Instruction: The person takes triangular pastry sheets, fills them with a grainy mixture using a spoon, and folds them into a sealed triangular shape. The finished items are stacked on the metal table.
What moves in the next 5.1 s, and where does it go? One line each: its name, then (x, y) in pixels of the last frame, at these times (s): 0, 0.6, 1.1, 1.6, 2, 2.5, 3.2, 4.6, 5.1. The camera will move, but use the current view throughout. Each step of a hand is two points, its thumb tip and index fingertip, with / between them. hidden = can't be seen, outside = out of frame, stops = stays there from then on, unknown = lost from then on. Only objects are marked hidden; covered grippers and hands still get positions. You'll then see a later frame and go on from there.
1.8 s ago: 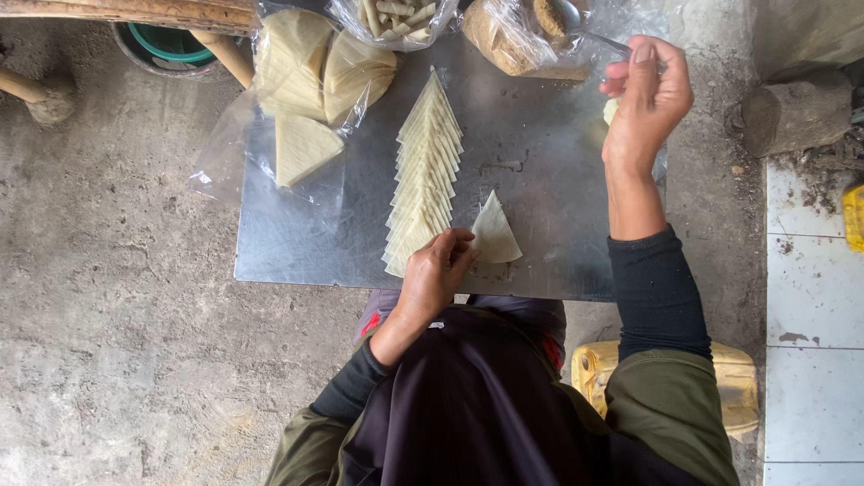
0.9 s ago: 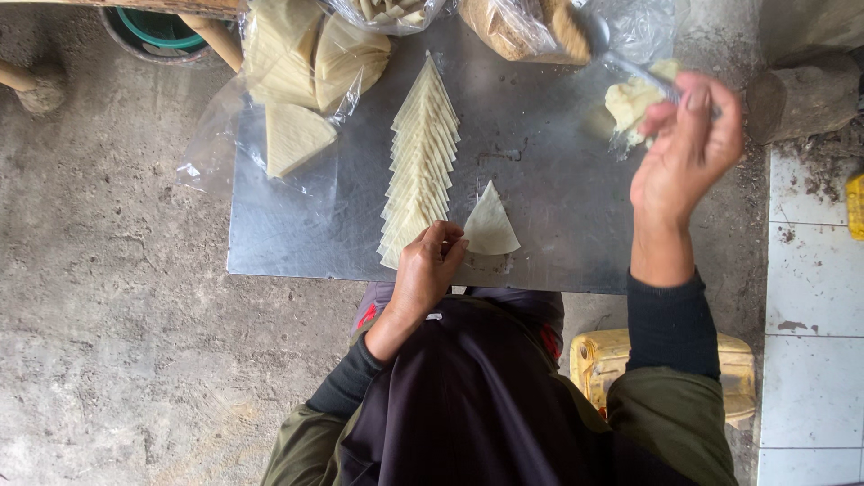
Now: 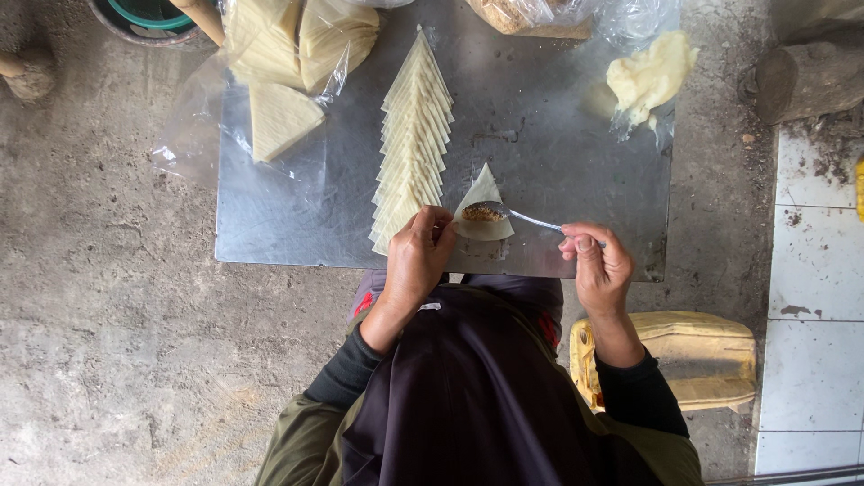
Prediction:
metal spoon: (532, 220) (534, 223) (535, 219) (533, 218) (554, 190) (560, 135) (569, 28) stops
left hand: (452, 226)/(445, 216) (451, 225)/(445, 218) (453, 226)/(447, 218) (453, 227)/(448, 218) (454, 228)/(448, 219) (462, 224)/(457, 217) (463, 229)/(462, 218) (476, 233)/(480, 218) (474, 236)/(477, 219)
right hand: (583, 239)/(571, 230) (583, 242)/(573, 235) (586, 238)/(575, 231) (589, 236)/(579, 229) (631, 195)/(620, 196) outside (512, 242)/(519, 224) (493, 244)/(489, 225) (492, 241)/(489, 227)

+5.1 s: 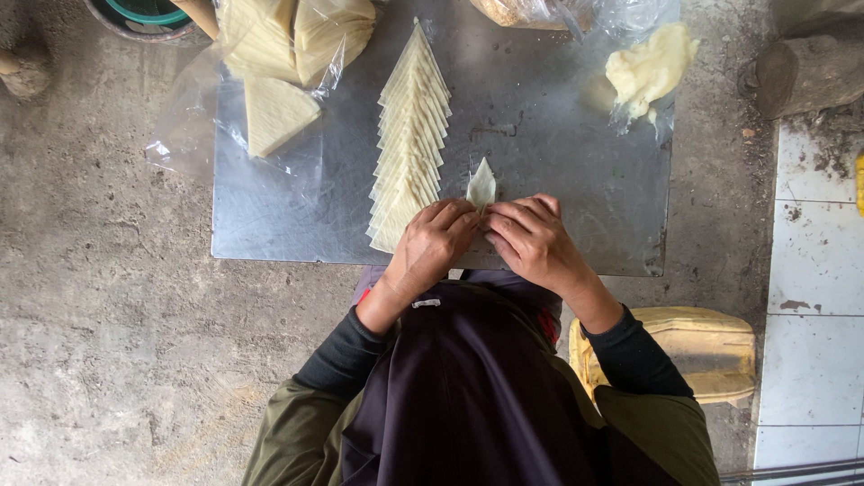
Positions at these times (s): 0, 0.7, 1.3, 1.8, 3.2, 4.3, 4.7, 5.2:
triangular pastry sheet: (482, 192) (482, 190) (485, 186) (481, 186) (482, 188) (483, 178) (480, 157) (476, 160)
left hand: (472, 231)/(476, 214) (469, 220)/(474, 208) (475, 200)/(472, 185) (470, 211)/(468, 202) (474, 199)/(467, 191) (469, 175)/(464, 170) (464, 161)/(458, 123) (452, 163)/(449, 153)
right hand: (491, 236)/(488, 222) (490, 215)/(490, 204) (489, 204)/(490, 199) (484, 212)/(486, 205) (489, 203)/(492, 197) (501, 200)/(502, 173) (470, 178)/(495, 119) (488, 165)/(487, 153)

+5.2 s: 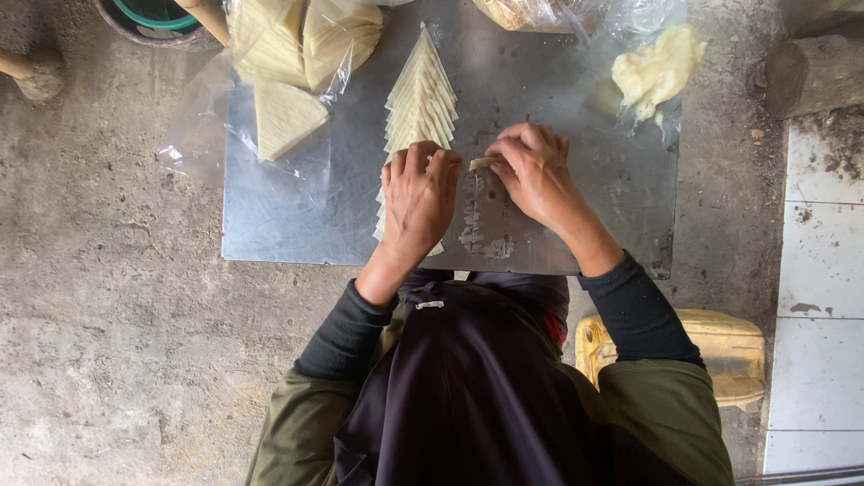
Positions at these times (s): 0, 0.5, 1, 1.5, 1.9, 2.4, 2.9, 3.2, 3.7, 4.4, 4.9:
metal spoon: (575, 23) (575, 23) (575, 23) (575, 23) (575, 23) (575, 23) (575, 23) (575, 23) (596, 13) outside (544, 208)
triangular pastry sheet: (482, 163) (458, 191) outside hidden hidden hidden hidden hidden hidden hidden hidden
triangular pastry sheet: hidden hidden (405, 230) (405, 230) (407, 214) (514, 144) (484, 192) (483, 199) stops
left hand: (458, 166)/(455, 156) (451, 195)/(447, 178) (381, 221)/(365, 202) (399, 253)/(392, 241) (404, 237)/(396, 231) (404, 236)/(395, 221) (456, 210)/(449, 190) (461, 206)/(453, 196) (460, 210)/(455, 203) (460, 210)/(454, 204) (456, 207)/(450, 197)
right hand: (494, 168)/(493, 156) (464, 203)/(456, 189) outside (421, 242)/(418, 223) (412, 244)/(414, 228) (519, 157)/(520, 149) (484, 223)/(480, 206) (500, 198)/(508, 182) outside (674, 5)/(662, 4) (583, 216)/(571, 210)

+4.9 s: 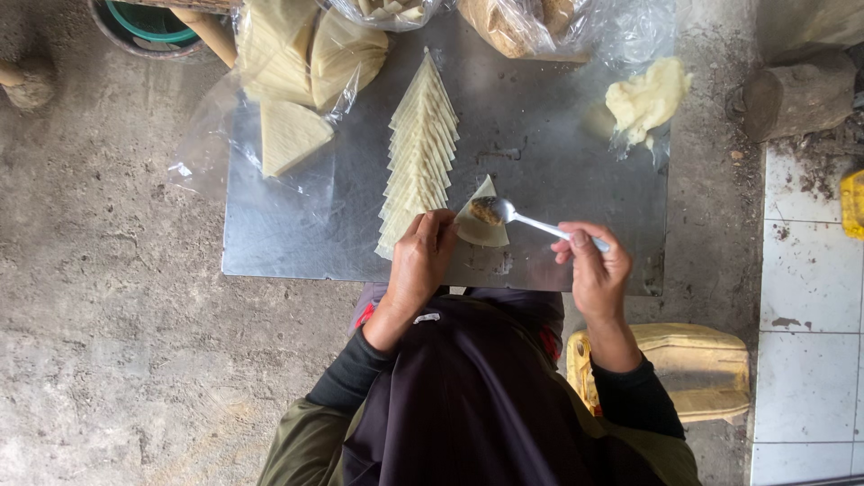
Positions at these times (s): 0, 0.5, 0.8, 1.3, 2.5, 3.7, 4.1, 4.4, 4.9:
metal spoon: (540, 225) (531, 230) (538, 225) (631, 81) (573, 40) stops
triangular pastry sheet: (482, 219) (483, 220) (483, 219) (484, 219) (483, 215) (483, 207) (483, 205) stops
left hand: (455, 224)/(449, 213) (453, 229)/(448, 218) (454, 229)/(449, 220) (459, 231)/(452, 222) (463, 238)/(463, 222) (468, 243)/(476, 228) (468, 246)/(478, 228) (474, 248)/(479, 226) (477, 218)/(479, 207)
right hand: (578, 233)/(567, 227) (569, 249)/(560, 240) (576, 242)/(567, 234) (694, 91)/(685, 89) (507, 244)/(503, 231) (484, 250)/(484, 234) (486, 241)/(485, 231) (490, 237)/(489, 229) (495, 221)/(498, 209)

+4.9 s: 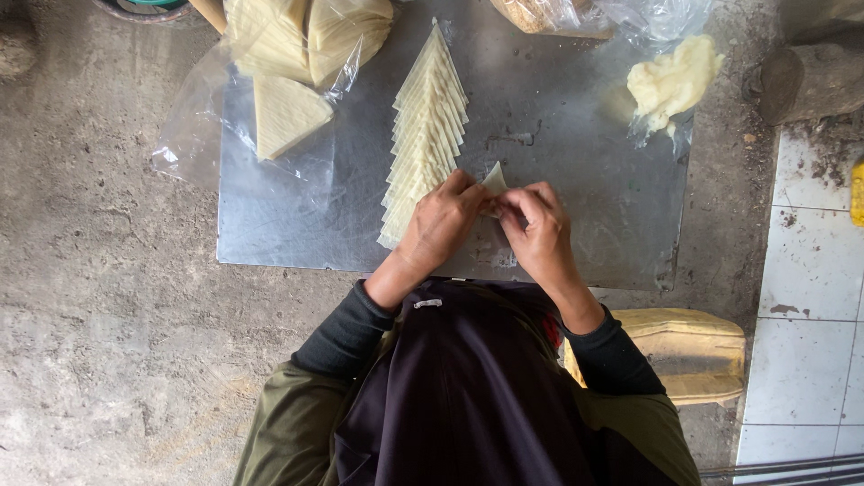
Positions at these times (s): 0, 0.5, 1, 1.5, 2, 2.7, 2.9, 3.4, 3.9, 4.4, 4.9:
triangular pastry sheet: (494, 188) (492, 190) (491, 191) (491, 187) (488, 189) (485, 178) (487, 156) (496, 148) (445, 17) hidden hidden
left hand: (483, 204)/(485, 193) (478, 217)/(479, 205) (477, 205)/(472, 200) (476, 197)/(472, 192) (480, 197)/(475, 190) (471, 182)/(479, 167) (450, 184)/(450, 170) (393, 246)/(380, 225) (402, 238)/(385, 226) (399, 231)/(393, 227) (408, 218)/(390, 205)
right hand: (501, 207)/(505, 196) (492, 217)/(495, 211) (486, 219)/(495, 210) (487, 213)/(495, 205) (494, 205)/(497, 192) (498, 203)/(499, 173) (482, 176)/(501, 127) (504, 162)/(505, 143) (469, 16)/(466, 9) (435, 194)/(433, 177) (409, 246)/(417, 223)

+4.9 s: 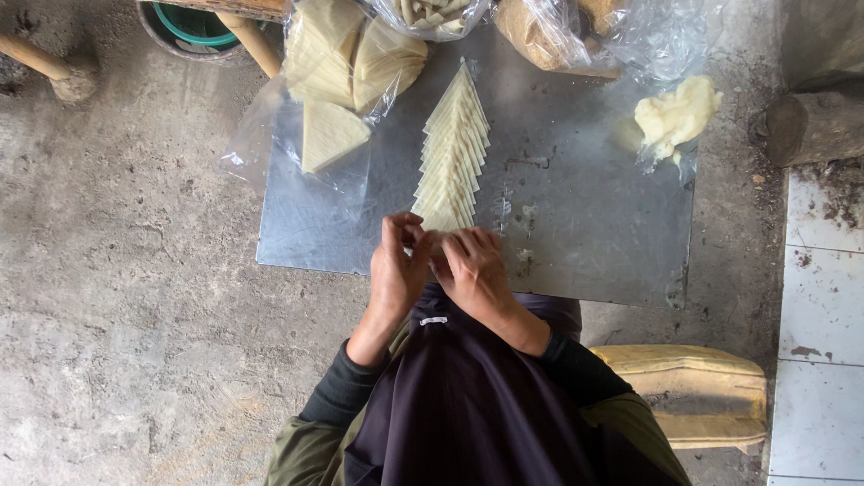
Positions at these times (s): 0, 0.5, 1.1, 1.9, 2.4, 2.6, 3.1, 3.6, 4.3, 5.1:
metal spoon: (607, 57) hidden hidden hidden hidden hidden hidden hidden (649, 37) (557, 221)
triangular pastry sheet: (439, 225) (432, 228) (434, 223) (447, 203) (469, 218) (548, 176) (509, 203) stops
left hand: (430, 234)/(413, 221) (409, 250)/(404, 241) (423, 241)/(419, 242) (435, 229)/(423, 214) (415, 229)/(412, 224) (416, 232)/(412, 221) (479, 218)/(471, 195) (488, 219)/(482, 201) (487, 219)/(479, 213) (478, 220)/(475, 214)
right hand: (429, 262)/(437, 239) (434, 256)/(435, 242) (432, 246)/(440, 237) (459, 228)/(455, 222) (486, 212)/(480, 210) (557, 175)/(553, 172) (496, 230)/(496, 219) (613, 99)/(647, 79) (681, 43)/(672, 42) (593, 239)/(585, 231)

